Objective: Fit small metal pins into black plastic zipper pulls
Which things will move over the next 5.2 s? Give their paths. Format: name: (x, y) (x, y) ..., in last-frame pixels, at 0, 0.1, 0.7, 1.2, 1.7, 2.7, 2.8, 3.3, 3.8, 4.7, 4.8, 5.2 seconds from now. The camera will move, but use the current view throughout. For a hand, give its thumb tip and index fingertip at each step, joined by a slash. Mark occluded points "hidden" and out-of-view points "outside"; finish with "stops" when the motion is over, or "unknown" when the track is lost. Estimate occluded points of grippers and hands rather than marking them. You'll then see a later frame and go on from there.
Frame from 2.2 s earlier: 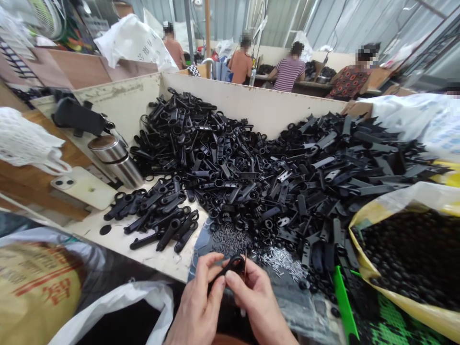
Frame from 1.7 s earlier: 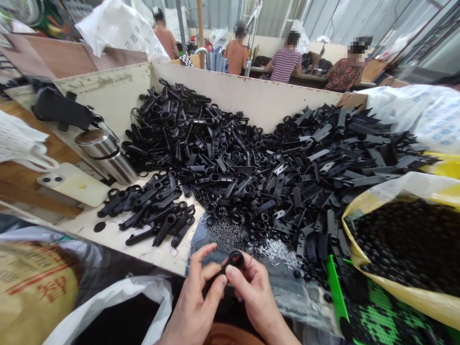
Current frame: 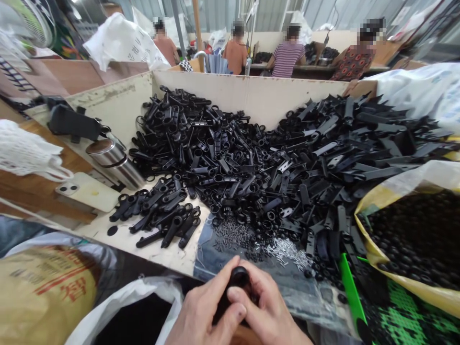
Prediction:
black plastic zipper pull: (236, 284) (235, 279) (231, 285) (235, 286) (234, 298) (260, 335) (262, 329) (266, 305) hidden hidden hidden (257, 298)
left hand: (238, 303)/(239, 258) (236, 298)/(235, 254) (229, 305)/(238, 302) (232, 294)/(240, 281) (233, 306)/(242, 288) outside (264, 341)/outside (264, 313)/(263, 335) (257, 316)/(269, 328) (261, 316)/(275, 326) (260, 315)/(274, 331) (255, 319)/(255, 313)
right hand: (230, 285)/(231, 291) (230, 280)/(235, 290) (233, 282)/(231, 285) (235, 276)/(230, 274) (242, 298)/(237, 283) (264, 340)/(251, 330) (264, 330)/(254, 323) (261, 315)/(267, 342) (256, 265)/(247, 252) (253, 263)/(244, 253) (256, 266)/(248, 259) (282, 276)/(270, 267)

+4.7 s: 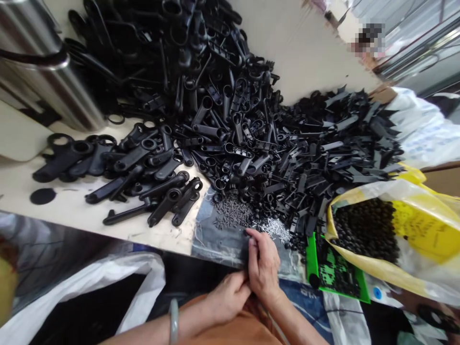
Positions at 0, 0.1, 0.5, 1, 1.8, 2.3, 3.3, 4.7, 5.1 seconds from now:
black plastic zipper pull: hidden hidden (266, 277) (271, 274) (251, 252) hidden hidden hidden hidden
black plastic zipper pull: hidden hidden hidden hidden hidden hidden (254, 226) (234, 246) (233, 256)
left hand: (252, 283)/(259, 286) (254, 284)/(261, 292) (265, 295)/(262, 289) (278, 287)/(269, 289) (245, 250)/(264, 262) (144, 175)/(122, 149) (255, 214)/(250, 212) (248, 238)/(238, 233) (243, 233)/(240, 231)
right hand: (253, 242)/(245, 232) (262, 247)/(252, 240) (302, 263)/(279, 249) (289, 256)/(264, 240) (253, 239)/(236, 243) (233, 234)/(219, 240) (258, 246)/(261, 240) (278, 209)/(272, 204) (258, 202)/(260, 202)

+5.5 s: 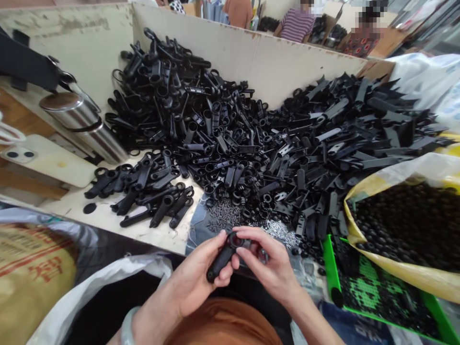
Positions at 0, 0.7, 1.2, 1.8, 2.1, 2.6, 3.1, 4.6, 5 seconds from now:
black plastic zipper pull: (223, 257) (235, 257) (234, 263) (236, 259) (243, 263) (234, 258) (228, 260) (201, 231) (212, 247)
small black plastic ring insert: (238, 241) (244, 244) (243, 250) hidden hidden hidden hidden hidden hidden
left hand: (230, 233)/(239, 248) (247, 249)/(249, 249) (244, 254)/(248, 252) (247, 255)/(249, 261) (243, 266)/(249, 250) (242, 269)/(236, 262) (243, 267)/(228, 250) (208, 228)/(206, 234) (215, 244)/(220, 244)
right hand: (243, 249)/(237, 240) (248, 247)/(243, 238) (249, 248)/(241, 240) (249, 254)/(244, 238) (252, 264)/(246, 238) (244, 242)/(234, 239) (237, 252)/(228, 242) (245, 244)/(238, 251) (221, 237)/(224, 249)

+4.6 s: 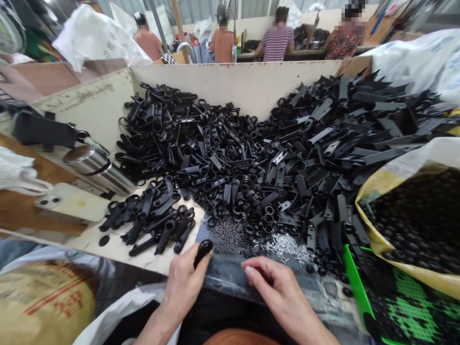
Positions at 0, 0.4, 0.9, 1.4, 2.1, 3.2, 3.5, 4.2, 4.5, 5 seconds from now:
black plastic zipper pull: (202, 254) (214, 270) (214, 261) (209, 257) (202, 267) (209, 269) (213, 271) (223, 275) (225, 277) (221, 277)
small metal pin: hidden (224, 268) hidden hidden (237, 250) (225, 262) (229, 271) (240, 276) (241, 279) (238, 276)
left hand: (208, 250)/(208, 257) (217, 267)/(222, 267) (210, 263)/(215, 263) (208, 257)/(212, 259) (207, 264)/(208, 267) (225, 261)/(227, 270) (230, 266)/(230, 276) (241, 273)/(238, 281) (241, 277)/(237, 285) (236, 272)/(234, 281)
right hand: (245, 265)/(240, 273) (221, 259)/(226, 272) (221, 257)/(217, 269) (234, 248)/(229, 250) (243, 250)/(238, 253) (227, 262)/(228, 263) (232, 271)/(230, 276) (242, 275)/(242, 281) (242, 279)/(245, 287) (241, 274)/(240, 280)

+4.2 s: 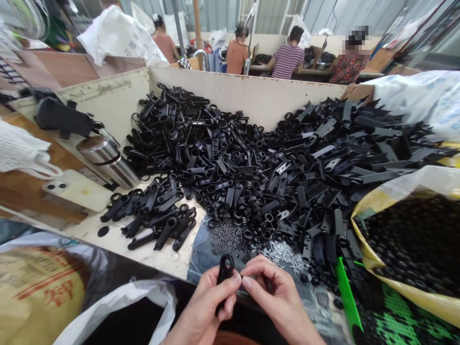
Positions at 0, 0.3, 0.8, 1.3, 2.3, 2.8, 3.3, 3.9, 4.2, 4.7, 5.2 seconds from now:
left hand: (243, 273)/(237, 281) (242, 277)/(236, 286) (238, 272)/(233, 281) (243, 274)/(236, 284) (233, 294)/(229, 266) (231, 275)/(231, 290) (229, 270)/(232, 281) (231, 272)/(233, 280) (231, 272)/(234, 284) (232, 271)/(234, 286) (231, 275)/(229, 271)
right hand: (243, 275)/(242, 281) (243, 279)/(244, 288) (241, 275)/(239, 281) (245, 284)/(243, 284) (241, 278)/(235, 288) (243, 287)/(229, 279) (262, 292)/(237, 268) (248, 286)/(230, 280) (249, 287)/(232, 279) (253, 291)/(233, 277) (249, 294)/(232, 281)

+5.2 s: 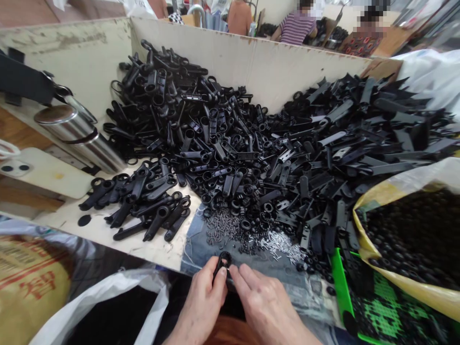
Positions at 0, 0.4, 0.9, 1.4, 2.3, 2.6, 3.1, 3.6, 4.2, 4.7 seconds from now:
black plastic zipper pull: (222, 266) (219, 264) (221, 269) (218, 267) (218, 265) (214, 262) (223, 258) (225, 260) (230, 258) (227, 252)
left hand: (226, 266)/(224, 261) (225, 275)/(226, 264) (226, 270)/(228, 266) (223, 269)/(222, 261) (226, 266)/(221, 259) (227, 258)/(223, 250) (222, 256)/(233, 237) (220, 255)/(230, 238) (226, 249)/(233, 240) (226, 257)/(225, 244)
right hand: (243, 285)/(227, 272) (221, 289)/(221, 265) (242, 285)/(230, 280) (239, 279)/(225, 277) (244, 289)/(239, 289) (292, 243)/(286, 231) (286, 223)/(276, 222) (233, 265)/(234, 263) (237, 259)/(235, 259) (235, 259)/(231, 263)

